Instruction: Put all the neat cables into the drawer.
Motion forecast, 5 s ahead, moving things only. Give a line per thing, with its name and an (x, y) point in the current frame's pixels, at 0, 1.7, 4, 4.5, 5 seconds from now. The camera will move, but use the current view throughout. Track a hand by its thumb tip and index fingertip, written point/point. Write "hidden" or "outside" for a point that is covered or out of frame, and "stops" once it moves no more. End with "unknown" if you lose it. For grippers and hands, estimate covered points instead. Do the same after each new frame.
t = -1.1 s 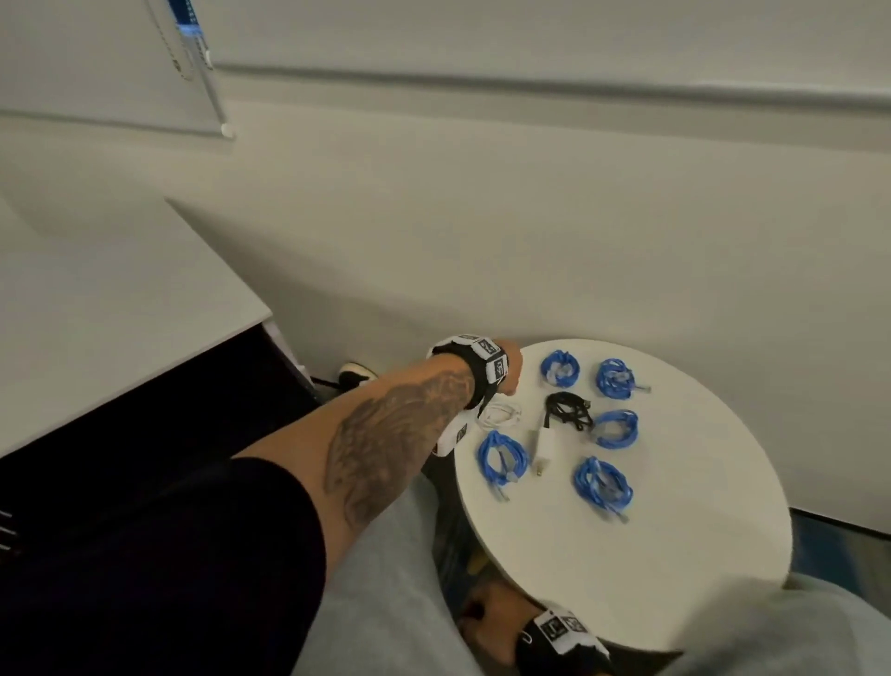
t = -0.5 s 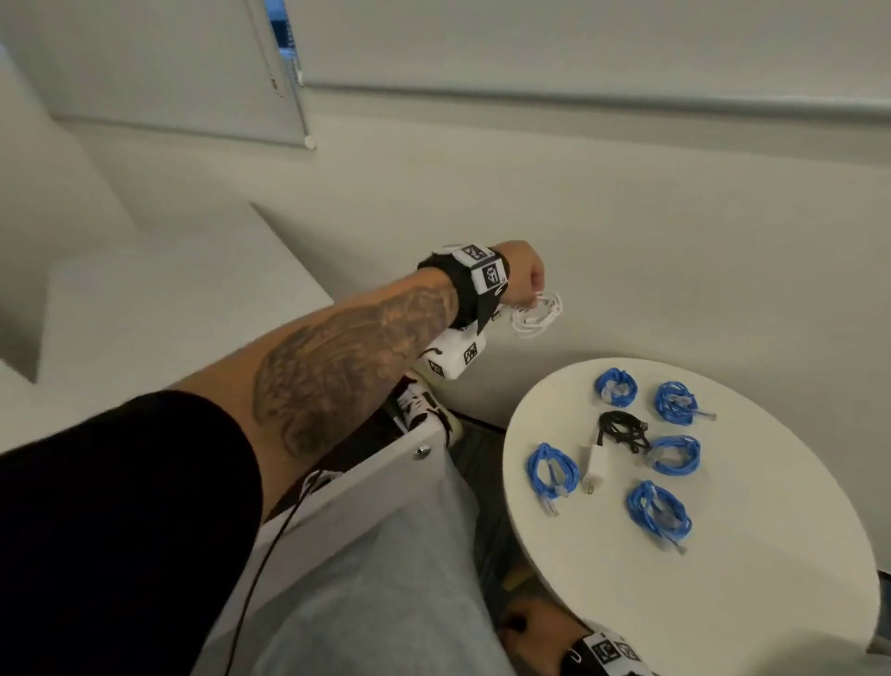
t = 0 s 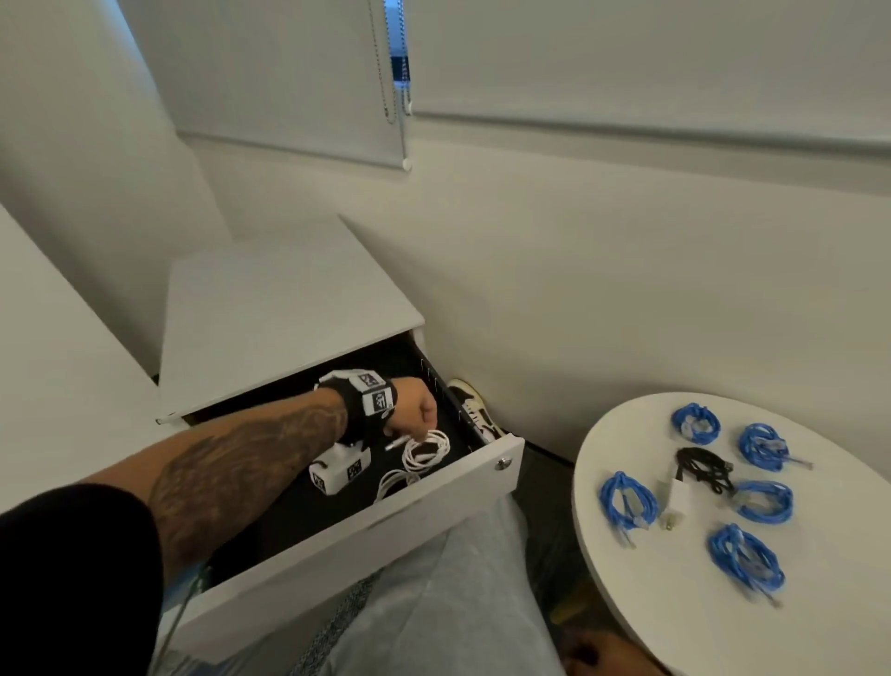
coiled blue cable: (628, 502) (397, 421) stops
small coiled blue cable: (695, 422) (695, 422) (695, 422) (695, 422) (586, 426)
left hand: (420, 438)/(426, 433) (387, 408)/(385, 405) (364, 418)/(367, 420) unknown

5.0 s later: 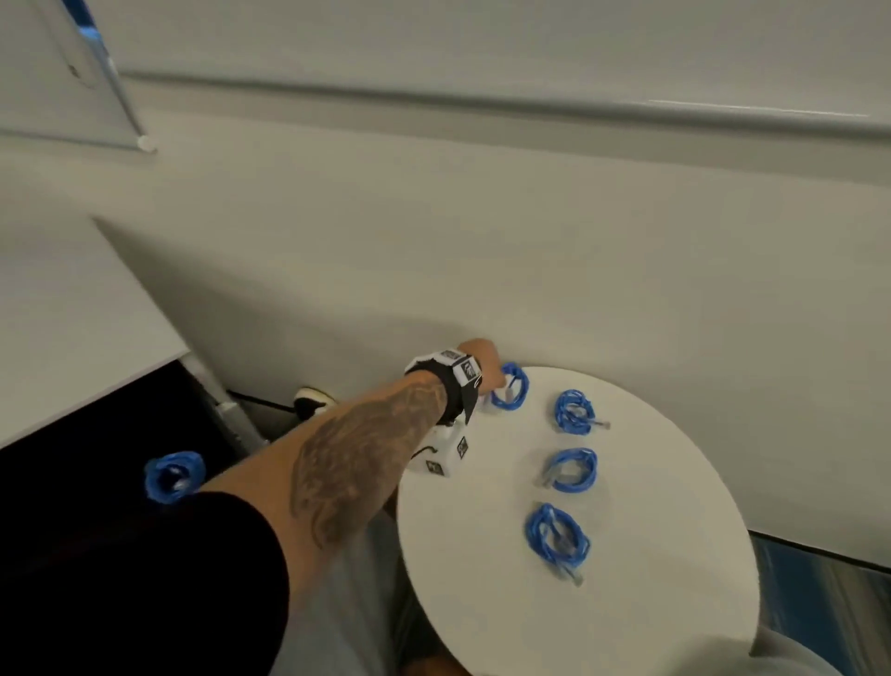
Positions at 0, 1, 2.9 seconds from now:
small coiled blue cable: (400, 435) (51, 539) (51, 539)

